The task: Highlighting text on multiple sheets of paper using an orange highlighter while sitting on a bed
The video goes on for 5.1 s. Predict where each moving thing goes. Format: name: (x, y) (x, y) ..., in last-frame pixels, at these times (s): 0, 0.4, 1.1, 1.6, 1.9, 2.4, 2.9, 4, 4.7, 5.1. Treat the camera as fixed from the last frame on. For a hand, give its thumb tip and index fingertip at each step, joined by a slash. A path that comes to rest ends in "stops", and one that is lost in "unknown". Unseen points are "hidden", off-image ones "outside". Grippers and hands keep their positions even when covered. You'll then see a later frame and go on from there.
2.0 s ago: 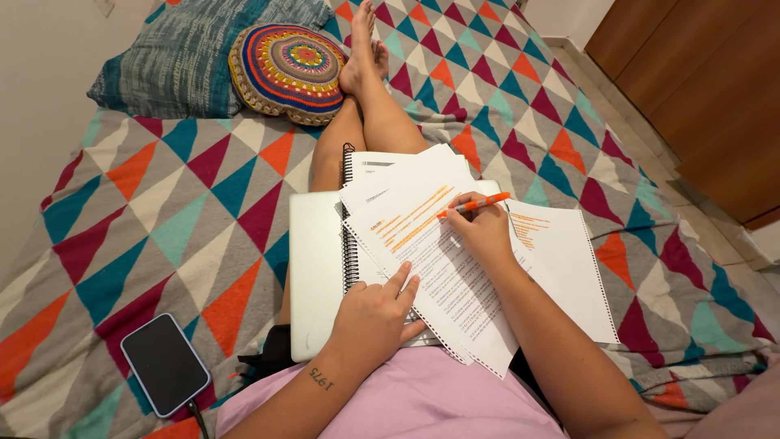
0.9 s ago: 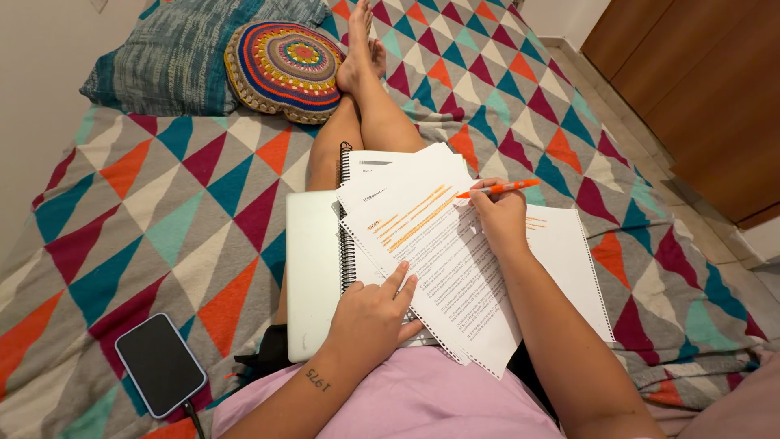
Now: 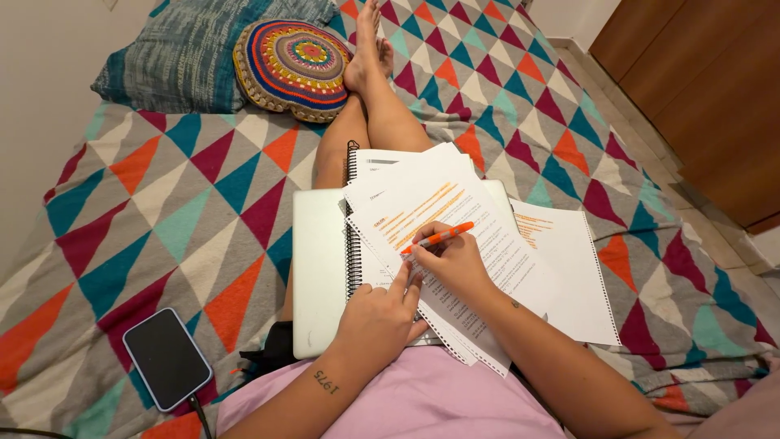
orange highlighter: (439, 238) (452, 228) (453, 224) (491, 201) (469, 203) (482, 197) (456, 207) (489, 187) (450, 219) (423, 240)
stack of loose printed sheets: (440, 250) (440, 251) (439, 251) (436, 252) (423, 253) (422, 252) (422, 251) (423, 251) (427, 250) (433, 249)
left hand: (427, 323)/(414, 279) (427, 322)/(418, 278) (426, 322)/(421, 279) (399, 302)/(420, 280) (376, 303)/(398, 280) (400, 323)/(398, 287) (399, 324)/(400, 285) (399, 324)/(399, 286) (402, 316)/(403, 280) (405, 318)/(405, 280)
right hand: (416, 249)/(416, 249) (427, 237)/(428, 236) (424, 236)/(430, 235) (465, 205)/(463, 203) (444, 211)/(444, 212) (455, 200)/(455, 198) (430, 215)/(431, 216) (463, 188)/(464, 189) (428, 231)/(423, 226) (400, 252)/(399, 249)

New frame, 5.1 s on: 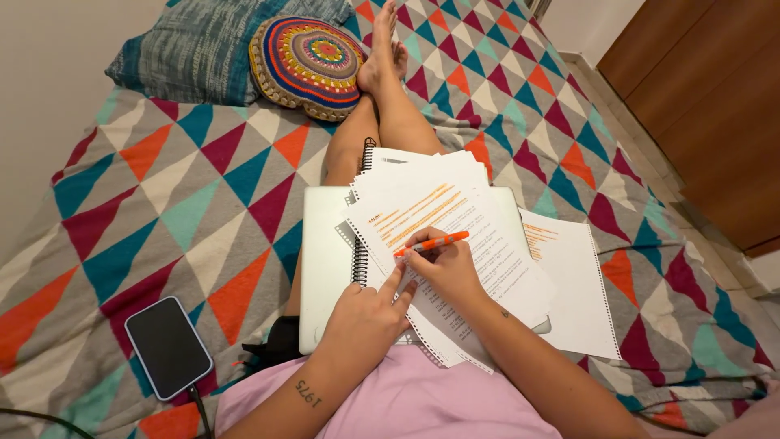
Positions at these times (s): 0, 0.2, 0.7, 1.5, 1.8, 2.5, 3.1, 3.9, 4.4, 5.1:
orange highlighter: (433, 243) (441, 236) (497, 215) (451, 226) (449, 227) (473, 213) (500, 195) (511, 193) (500, 196) (445, 239)
right hand: (410, 253)/(408, 251) (417, 245)/(417, 246) (470, 215)/(470, 212) (426, 234)/(428, 235) (426, 236)/(427, 236) (449, 220)/(448, 220) (476, 197)/(475, 198) (488, 194)/(486, 192) (476, 201)/(474, 199) (419, 246)/(420, 247)

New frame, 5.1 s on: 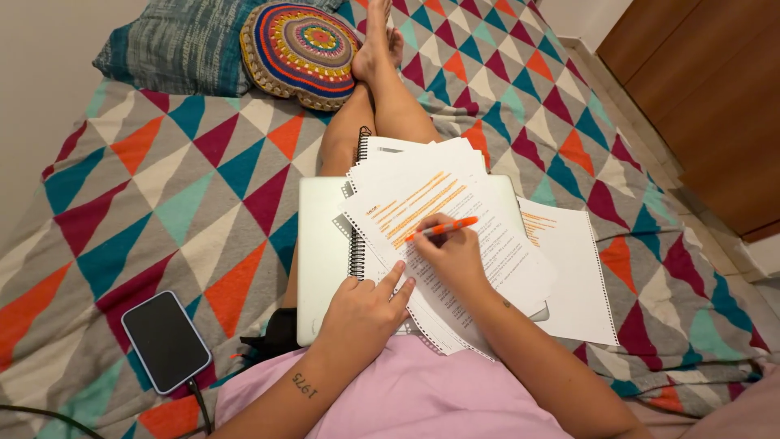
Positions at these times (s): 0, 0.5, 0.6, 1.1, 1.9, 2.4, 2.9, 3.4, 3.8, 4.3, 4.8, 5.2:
orange highlighter: (442, 229) (439, 233) (442, 230) (524, 219) (516, 228) (446, 279) (491, 245) (498, 239) (455, 235) (444, 237) (474, 221) (463, 227)
right hand: (417, 237)/(417, 238) (415, 240)/(416, 242) (418, 239)/(417, 241) (502, 209)/(503, 209) (488, 221)/(495, 211) (428, 280)/(437, 274) (472, 235)/(481, 239) (482, 229)/(492, 233) (428, 244)/(428, 242) (418, 242)/(422, 241) (448, 223)/(449, 224) (438, 230)/(440, 234)

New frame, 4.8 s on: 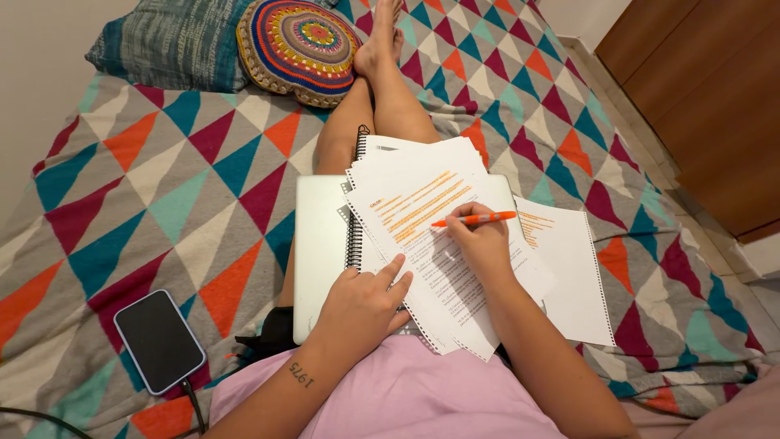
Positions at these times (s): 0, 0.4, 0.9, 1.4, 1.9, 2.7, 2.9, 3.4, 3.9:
orange highlighter: (474, 219) (462, 225) (489, 207) (479, 207) (505, 194) (509, 183) (515, 184) (513, 188) (439, 235)
right hand: (447, 221)/(448, 222) (438, 228)/(440, 233) (465, 208)/(464, 211) (456, 209)/(455, 217) (482, 193)/(478, 198) (490, 185)/(484, 194) (495, 184)/(491, 188) (492, 186)/(489, 193) (417, 241)/(419, 245)

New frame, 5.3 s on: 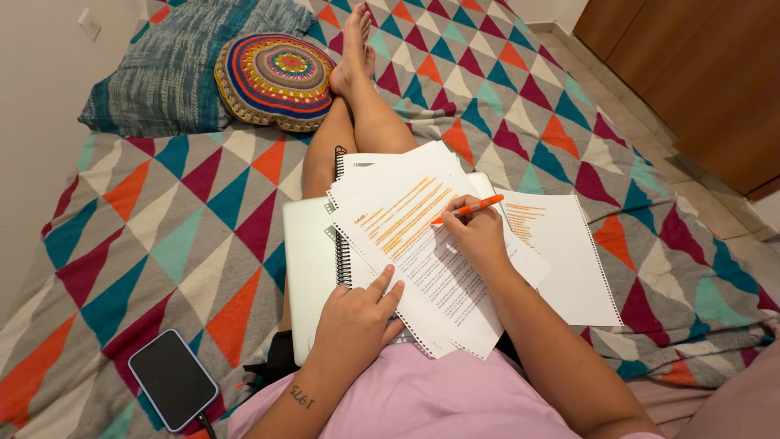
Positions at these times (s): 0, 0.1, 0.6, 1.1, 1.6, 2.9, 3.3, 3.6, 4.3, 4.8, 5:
orange highlighter: (468, 209) (468, 208) (482, 195) (485, 193) (503, 183) (462, 219) (442, 233) (463, 216) (470, 209) (478, 207) (471, 208)
right hand: (445, 215)/(447, 219) (445, 215)/(447, 219) (461, 199)/(461, 205) (464, 197)/(464, 201) (484, 186)/(481, 189) (437, 223)/(437, 229) (420, 239)/(423, 246) (443, 221)/(443, 226) (449, 213)/(449, 220) (455, 211)/(454, 216) (449, 214)/(450, 219)

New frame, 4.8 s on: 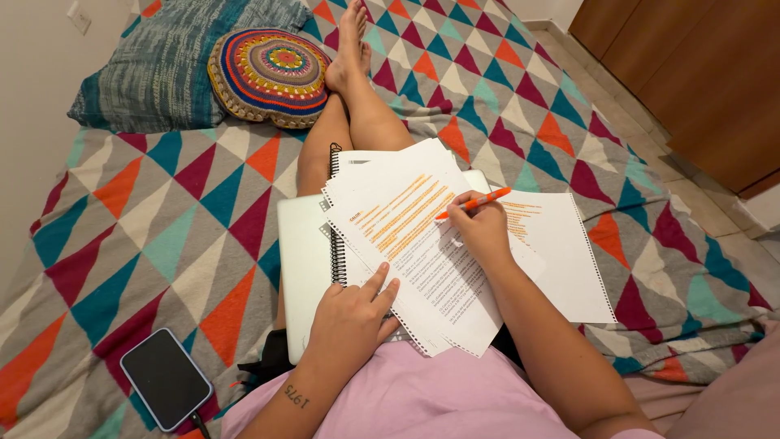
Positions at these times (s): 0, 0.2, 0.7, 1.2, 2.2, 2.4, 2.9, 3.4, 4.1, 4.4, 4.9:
orange highlighter: (474, 204) (467, 205) (496, 195) (434, 237) (462, 214) (447, 224) (475, 201) (476, 198) (482, 193) (493, 186) (492, 186)
right hand: (451, 208)/(450, 213) (445, 211)/(446, 216) (472, 194)/(470, 199) (413, 250)/(413, 249) (441, 224)/(439, 225) (426, 236)/(426, 237) (453, 209)/(451, 212) (455, 209)/(452, 210) (462, 201)/(459, 203) (472, 192)/(470, 193) (470, 195)/(469, 193)

